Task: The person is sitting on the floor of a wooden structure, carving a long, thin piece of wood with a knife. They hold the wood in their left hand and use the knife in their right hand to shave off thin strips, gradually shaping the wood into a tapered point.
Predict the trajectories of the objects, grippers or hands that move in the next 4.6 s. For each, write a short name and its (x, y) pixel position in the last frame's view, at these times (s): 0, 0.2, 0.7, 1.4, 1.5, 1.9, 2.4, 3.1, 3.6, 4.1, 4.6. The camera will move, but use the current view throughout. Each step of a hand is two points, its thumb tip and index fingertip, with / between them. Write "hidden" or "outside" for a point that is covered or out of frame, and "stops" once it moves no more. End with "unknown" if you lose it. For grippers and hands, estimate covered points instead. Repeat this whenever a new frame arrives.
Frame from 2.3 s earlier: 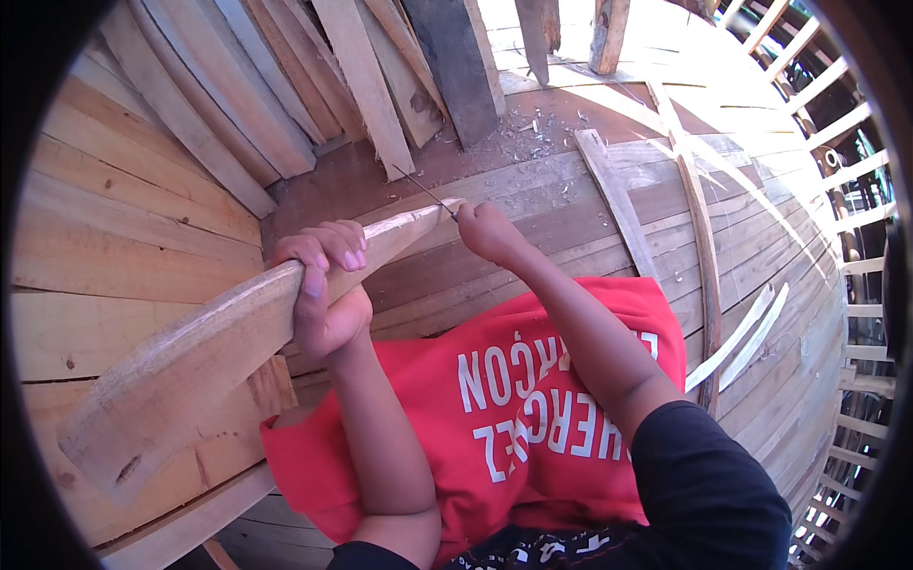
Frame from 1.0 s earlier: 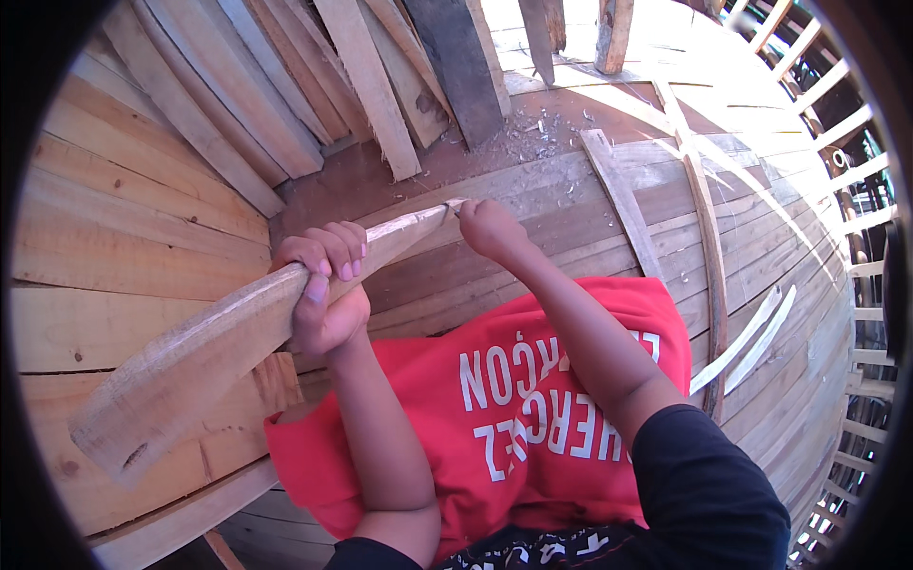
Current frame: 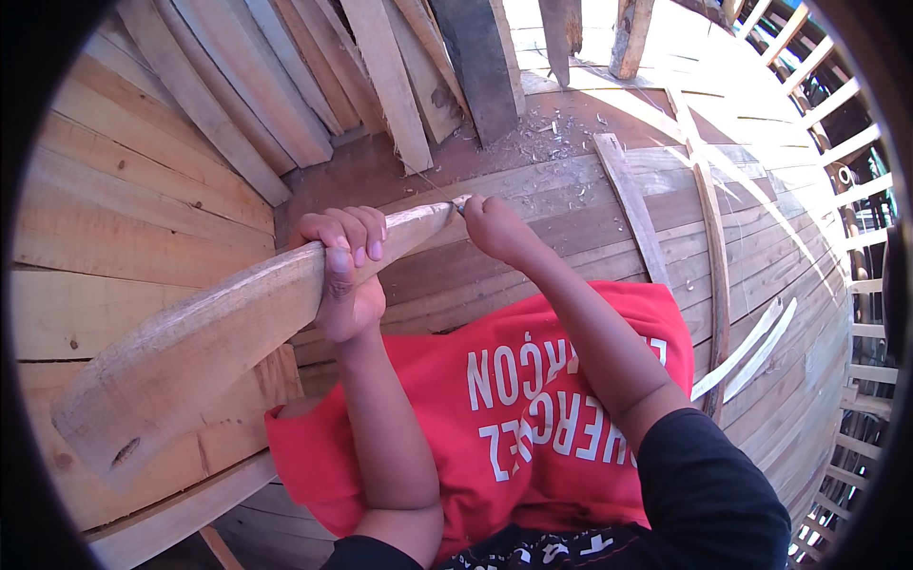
long tapered wooden slat: (265, 302) (259, 312) (261, 315) (283, 301) (283, 313) (279, 298) (267, 288) (261, 301) (258, 297) (259, 290) (260, 287)
metal carving knife: (451, 202) (423, 210) (433, 212) (496, 211) (466, 208) (464, 202) (434, 203) (413, 212) (403, 210) (408, 204) (446, 207)
left hand: (340, 263)/(333, 257) (331, 265)/(331, 257) (339, 267)/(339, 254) (345, 282)/(349, 268) (350, 285)/(353, 272) (325, 278)/(335, 231) (281, 231)/(249, 219) (289, 246)/(280, 270) (283, 241)/(279, 267) (284, 233)/(282, 259) (278, 231)/(283, 256)
right hand: (468, 210)/(474, 216) (466, 210)/(472, 220) (474, 206)/(478, 221) (494, 206)/(499, 215) (487, 208)/(492, 215) (479, 203)/(484, 217) (452, 219)/(466, 237) (442, 222)/(458, 242) (436, 222)/(453, 245) (442, 216)/(458, 240) (443, 215)/(459, 239)

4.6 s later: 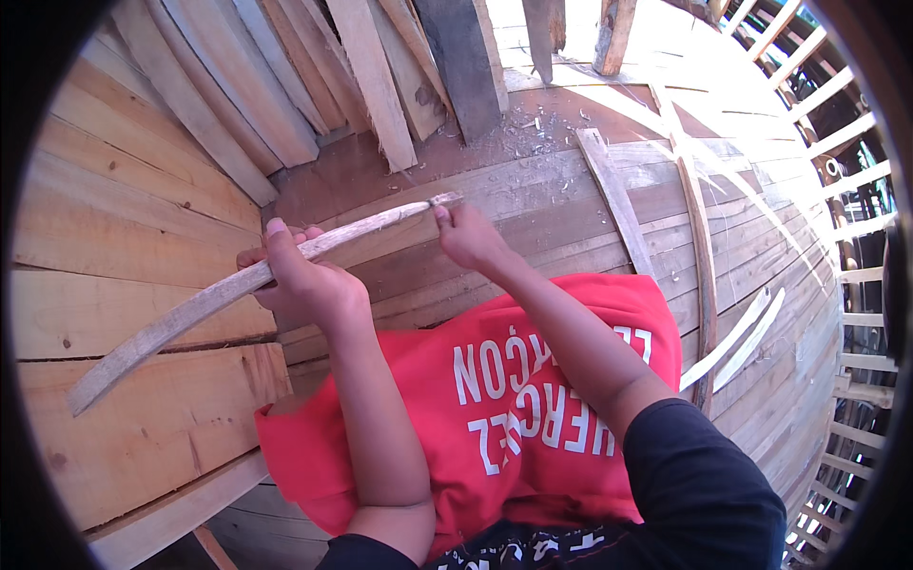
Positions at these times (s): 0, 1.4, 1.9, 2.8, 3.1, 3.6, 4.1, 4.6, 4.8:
metal carving knife: (431, 202) (429, 206) (470, 198) (431, 208) (434, 206) (468, 202) (471, 183) (452, 196) (438, 194)
left hand: (266, 225)/(271, 250) (267, 230)/(272, 248) (285, 243)/(272, 261) (302, 258)/(273, 258) (284, 257)/(262, 263) (290, 254)/(266, 259) (284, 255)/(260, 262) (290, 254)/(265, 258) (291, 254)/(267, 258)
right hand: (429, 211)/(444, 234) (442, 210)/(454, 231) (456, 209)/(471, 227) (451, 211)/(468, 229) (441, 214)/(458, 235) (458, 207)/(473, 226) (466, 185)/(477, 206) (468, 195)/(474, 218) (458, 198)/(472, 226)

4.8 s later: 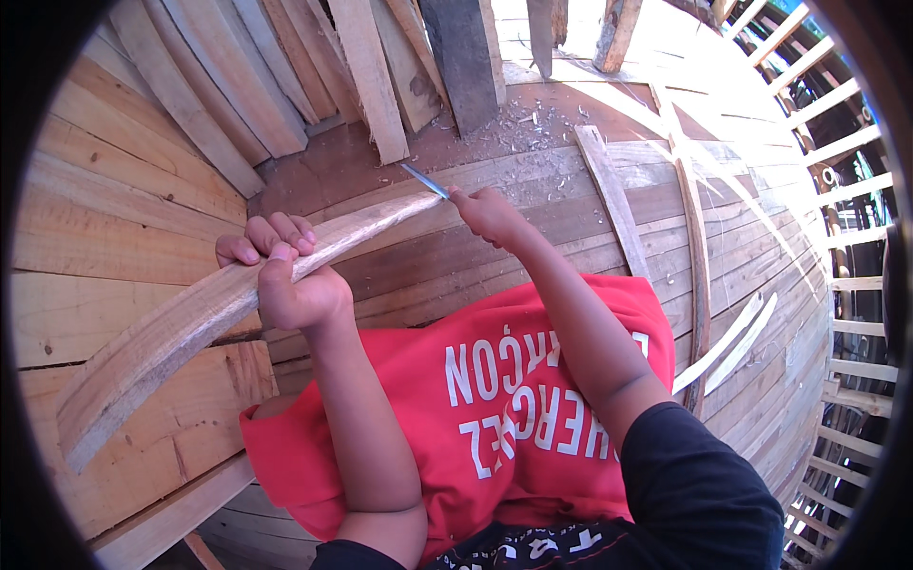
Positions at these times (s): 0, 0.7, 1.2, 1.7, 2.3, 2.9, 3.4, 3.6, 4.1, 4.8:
long tapered wooden slat: (233, 295) (243, 292) (240, 300) (231, 308) (233, 309) (235, 302) (225, 302) (221, 297) (225, 267) (253, 262)
metal carving knife: (435, 187) (450, 187) (443, 187) (423, 194) (424, 196) (452, 195) (413, 197) (441, 199) (465, 169) (459, 177)
left hand: (279, 250)/(252, 253) (298, 252)/(264, 250) (288, 256)/(258, 257) (281, 261)/(256, 262) (285, 261)/(257, 263) (283, 261)/(256, 260) (272, 245)/(246, 262) (252, 227)/(243, 258) (283, 232)/(283, 229) (191, 301)/(201, 223)
right hand: (455, 191)/(469, 221) (463, 190)/(473, 217) (455, 196)/(463, 219) (445, 202)/(451, 227) (443, 211)/(449, 233) (445, 212)/(455, 228) (440, 216)/(449, 231) (448, 217)/(459, 231) (473, 189)/(480, 213) (473, 192)/(483, 197)

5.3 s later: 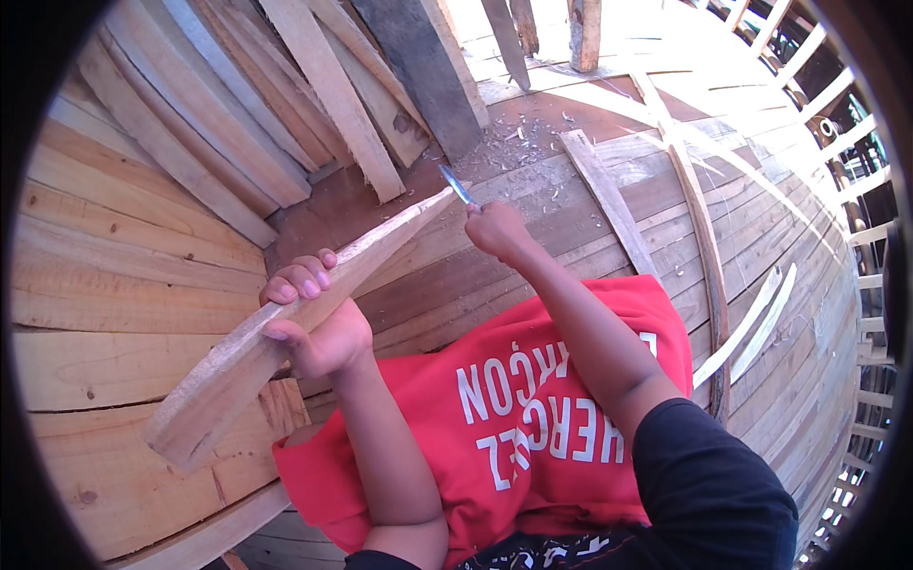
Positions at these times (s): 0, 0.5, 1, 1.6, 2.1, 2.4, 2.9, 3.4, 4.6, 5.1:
long tapered wooden slat: (292, 313) (277, 339) (281, 345) (277, 344) (277, 344) (274, 350) (280, 357) (289, 367) (267, 335) (264, 340)
metal carving knife: (459, 191) (439, 193) (434, 196) (440, 193) (448, 194) (415, 202) (438, 198) (443, 199) (440, 193) (426, 201)
left hand: (264, 344)/(288, 295) (274, 379)/(297, 323) (280, 387)/(305, 327) (274, 387)/(299, 326) (272, 390)/(297, 331) (274, 389)/(298, 329) (289, 400)/(304, 336) (313, 416)/(321, 349) (304, 301)/(278, 306) (298, 297)/(276, 307)
right hand: (468, 207)/(483, 225) (454, 206)/(468, 233) (450, 212)/(458, 238) (453, 210)/(461, 238) (440, 215)/(448, 243) (432, 223)/(439, 252) (440, 214)/(457, 241) (451, 208)/(469, 235) (441, 210)/(457, 245) (439, 214)/(449, 247)

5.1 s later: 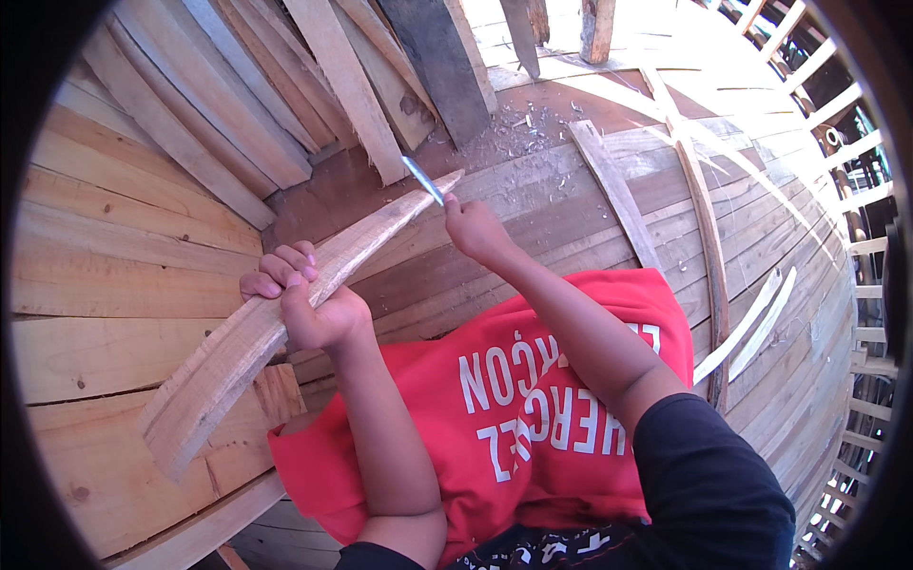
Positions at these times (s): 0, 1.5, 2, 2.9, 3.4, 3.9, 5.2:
long tapered wooden slat: (261, 325) (254, 333) (255, 332) (258, 336) (255, 339) (259, 347) (264, 338)
metal carving knife: (429, 185) (419, 196) (425, 194) (433, 199) (427, 202) (398, 209) (403, 202)
right hand: (442, 199)/(451, 233) (430, 226)/(439, 241) (423, 223)/(433, 247) (430, 227)/(437, 248) (434, 228)/(444, 252) (410, 234)/(422, 262) (417, 208)/(449, 242)

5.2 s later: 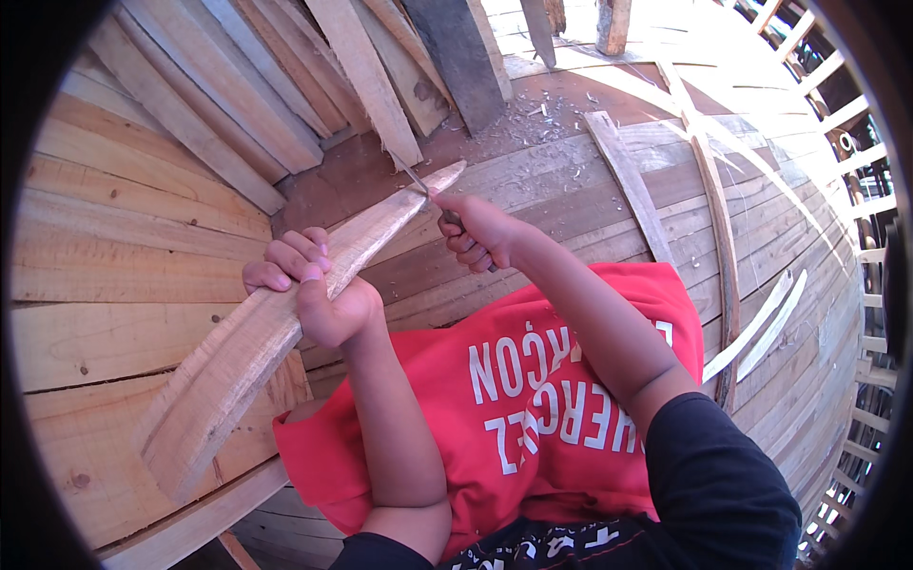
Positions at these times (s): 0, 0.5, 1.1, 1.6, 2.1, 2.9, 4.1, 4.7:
metal carving knife: (419, 185) (414, 186) (418, 183) (409, 182) (415, 183) (411, 182) (619, 129) (469, 172)
left hand: (314, 272)/(282, 279) (316, 274)/(284, 280) (325, 270)/(288, 278) (309, 273)/(279, 282) (321, 274)/(288, 280) (313, 271)/(285, 281) (302, 268)/(274, 280) (291, 280)/(269, 290)
right hand: (434, 192)/(465, 228) (432, 195)/(452, 236) (432, 188)/(471, 229) (430, 196)/(445, 239) (428, 192)/(467, 232) (424, 194)/(465, 234) (594, 135)/(570, 150) (450, 175)/(466, 186)

